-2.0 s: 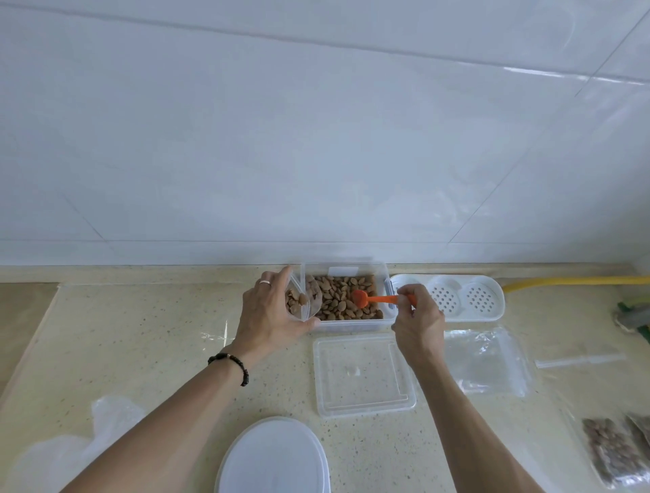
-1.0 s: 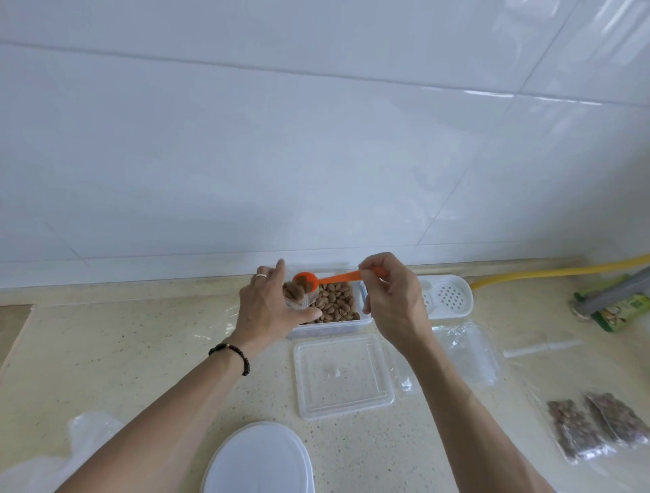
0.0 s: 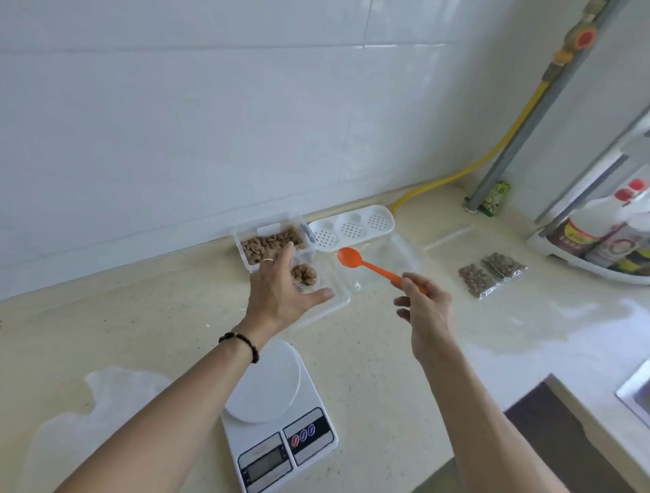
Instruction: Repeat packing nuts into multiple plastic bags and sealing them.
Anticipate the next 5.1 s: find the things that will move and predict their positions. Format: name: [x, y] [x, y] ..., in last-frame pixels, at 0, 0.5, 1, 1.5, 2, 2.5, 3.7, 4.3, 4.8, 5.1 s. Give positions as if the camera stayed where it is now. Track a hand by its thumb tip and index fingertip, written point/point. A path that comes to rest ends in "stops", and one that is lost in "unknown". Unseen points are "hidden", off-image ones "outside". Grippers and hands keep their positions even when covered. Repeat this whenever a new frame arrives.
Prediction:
orange plastic spoon: [380, 270] [389, 356] [382, 349] stops
clear zip plastic bag: [305, 275] [346, 321] [349, 304] [320, 301] [272, 344] [273, 366] [267, 375] [267, 375] [279, 345] [267, 325]
left hand: [341, 288]/[297, 249] [383, 352]/[335, 284] [387, 342]/[331, 259] [313, 280]/[310, 261] [266, 310]/[271, 321] [266, 330]/[266, 325] [236, 408]/[221, 366] [278, 344]/[263, 313] [292, 298]/[277, 311] [259, 264]/[247, 284]
right hand: [404, 283]/[401, 277] [409, 371]/[402, 374] [367, 297]/[364, 308] [359, 266]/[350, 274] [323, 305]/[322, 313] [321, 329]/[324, 330] [269, 359]/[280, 315] [340, 327]/[352, 315] [316, 326]/[320, 332] [307, 279]/[304, 289]

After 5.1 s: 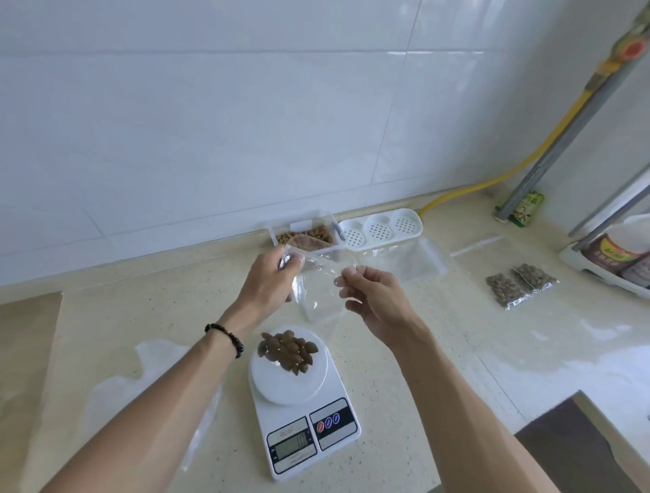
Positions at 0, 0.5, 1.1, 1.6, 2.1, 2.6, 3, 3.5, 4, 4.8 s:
clear zip plastic bag: [305, 310] [305, 278] [303, 271] [303, 292] [326, 286] [395, 254] [474, 259] [491, 272] stops
clear zip plastic bag: hidden hidden hidden hidden hidden hidden hidden hidden [436, 253] [415, 257]
left hand: [299, 253]/[287, 271] [298, 244]/[302, 259] [297, 239]/[300, 257] [305, 245]/[310, 256] [319, 241]/[320, 247] [386, 205]/[387, 210] [450, 230]/[453, 235] [473, 245]/[466, 249] [442, 256]/[428, 239] [390, 255]/[405, 237]
right hand: [344, 271]/[340, 279] [333, 262]/[331, 271] [323, 253]/[322, 258] [318, 251]/[317, 259] [349, 241]/[351, 253] [414, 280]/[411, 269] [509, 281]/[516, 280] [526, 286]/[537, 287] [477, 252]/[480, 252] [450, 247]/[448, 250]

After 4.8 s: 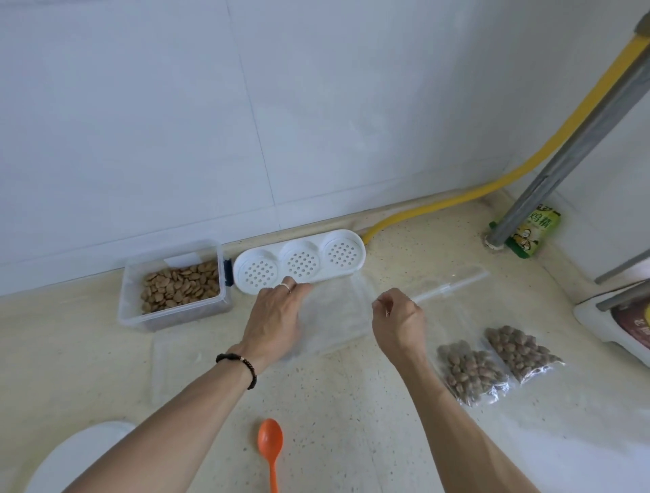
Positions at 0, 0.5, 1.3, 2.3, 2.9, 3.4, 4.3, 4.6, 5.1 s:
orange plastic spoon: [272, 465] [272, 465] [272, 465] [272, 465] [272, 465] [272, 465] [220, 436] [166, 425] [127, 382]
clear zip plastic bag: [327, 315] [215, 362] [103, 469] [71, 487] [71, 487] [71, 487] [71, 487] [71, 487] [20, 474]
left hand: [285, 313]/[310, 287] [151, 351]/[187, 329] [56, 434]/[71, 407] outside outside outside outside/[125, 416] [81, 448]/[98, 397] [43, 408]/[45, 429]
right hand: [380, 304]/[376, 308] [266, 353]/[259, 311] [129, 462]/[165, 421] outside outside outside [203, 473]/[202, 477] [137, 470]/[140, 475] [95, 452]/[90, 446]

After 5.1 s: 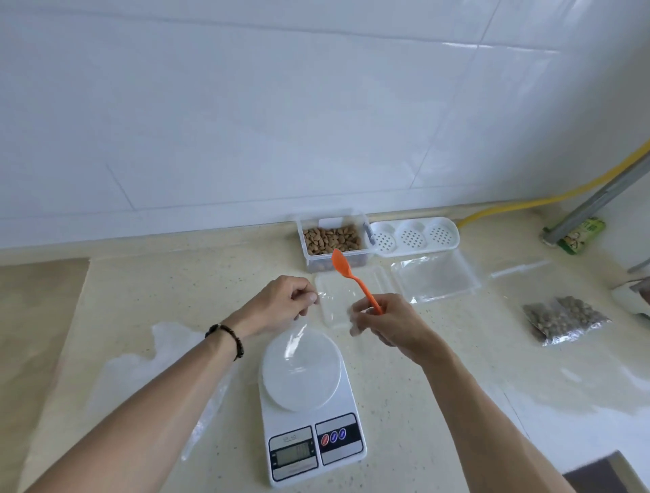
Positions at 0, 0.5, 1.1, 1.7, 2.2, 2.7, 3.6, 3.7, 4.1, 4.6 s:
orange plastic spoon: [362, 285] [381, 245] [360, 233] [325, 234] [342, 231] [367, 236] [371, 228] [369, 220] [346, 215] [368, 230]
clear zip plastic bag: [310, 330] [328, 281] [339, 263] [316, 247] [300, 252] [301, 250] [312, 231] [316, 230] [315, 227] [307, 234]
left hand: [309, 295]/[313, 308] [289, 271]/[293, 280] [350, 284]/[334, 230] [333, 271]/[306, 230] [317, 270]/[298, 233] [305, 264]/[292, 228] [310, 243]/[295, 211] [315, 241]/[298, 210] [317, 240]/[298, 208] [311, 249]/[290, 213]
right hand: [358, 322]/[352, 319] [373, 281]/[370, 276] [351, 256]/[351, 260] [325, 252]/[330, 263] [362, 239]/[363, 253] [383, 224]/[382, 219] [390, 221]/[393, 217] [389, 213]/[392, 208] [364, 207]/[365, 206] [382, 222]/[380, 221]

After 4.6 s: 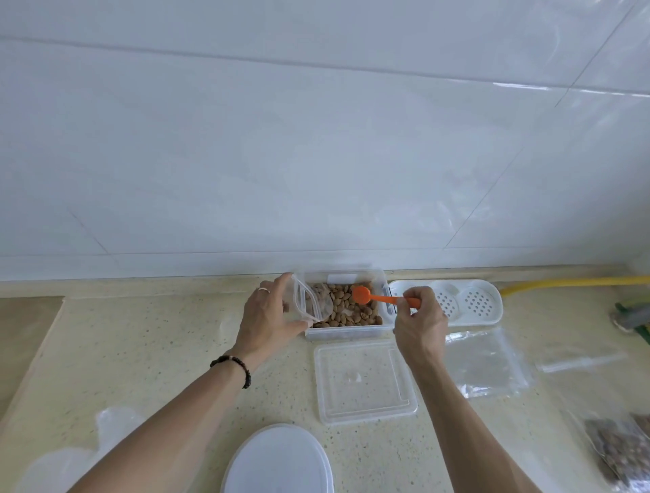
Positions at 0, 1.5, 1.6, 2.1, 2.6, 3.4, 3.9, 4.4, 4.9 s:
orange plastic spoon: [386, 299] [386, 278] [395, 292] [363, 316] [380, 287] [380, 309] [369, 309] [365, 283] [369, 275]
clear zip plastic bag: [308, 301] [315, 299] [314, 301] [311, 303] [314, 297] [308, 304] [304, 304] [311, 290] [308, 281]
left hand: [311, 320]/[292, 271] [321, 318]/[297, 267] [317, 323]/[296, 269] [316, 327]/[295, 272] [314, 312]/[296, 266] [306, 322]/[296, 275] [302, 322]/[293, 276] [314, 302]/[294, 260] [326, 298]/[295, 253]
right hand: [404, 297]/[402, 297] [414, 278]/[408, 279] [420, 285]/[412, 285] [387, 312]/[382, 308] [412, 290]/[408, 287] [403, 308]/[395, 307] [393, 312]/[389, 308] [395, 284]/[390, 283] [402, 278]/[396, 284]

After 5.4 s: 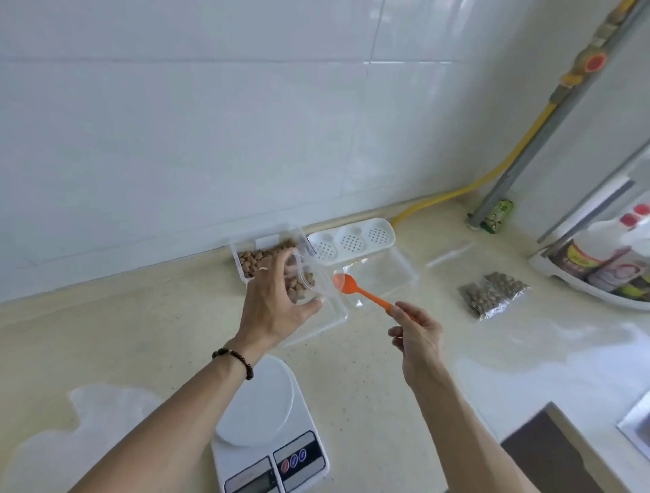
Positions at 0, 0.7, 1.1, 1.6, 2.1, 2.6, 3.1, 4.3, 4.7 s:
orange plastic spoon: [372, 297] [380, 382] stops
clear zip plastic bag: [303, 281] [340, 337] [308, 325] [271, 373] [276, 378] [251, 399] [251, 399] [260, 349] [235, 327]
left hand: [324, 298]/[295, 250] [370, 364]/[332, 293] [337, 367]/[296, 288] [237, 357]/[241, 366] [241, 356]/[236, 340] [213, 425]/[202, 385] [221, 423]/[210, 383] [260, 297]/[253, 317] [222, 279]/[223, 300]
right hand: [391, 311]/[393, 307] [410, 344]/[404, 371] [334, 306]/[328, 320] [322, 337]/[314, 341] [329, 325]/[331, 318] [252, 369]/[259, 329] [259, 368]/[267, 331] [302, 321]/[298, 329] [282, 291]/[280, 310]

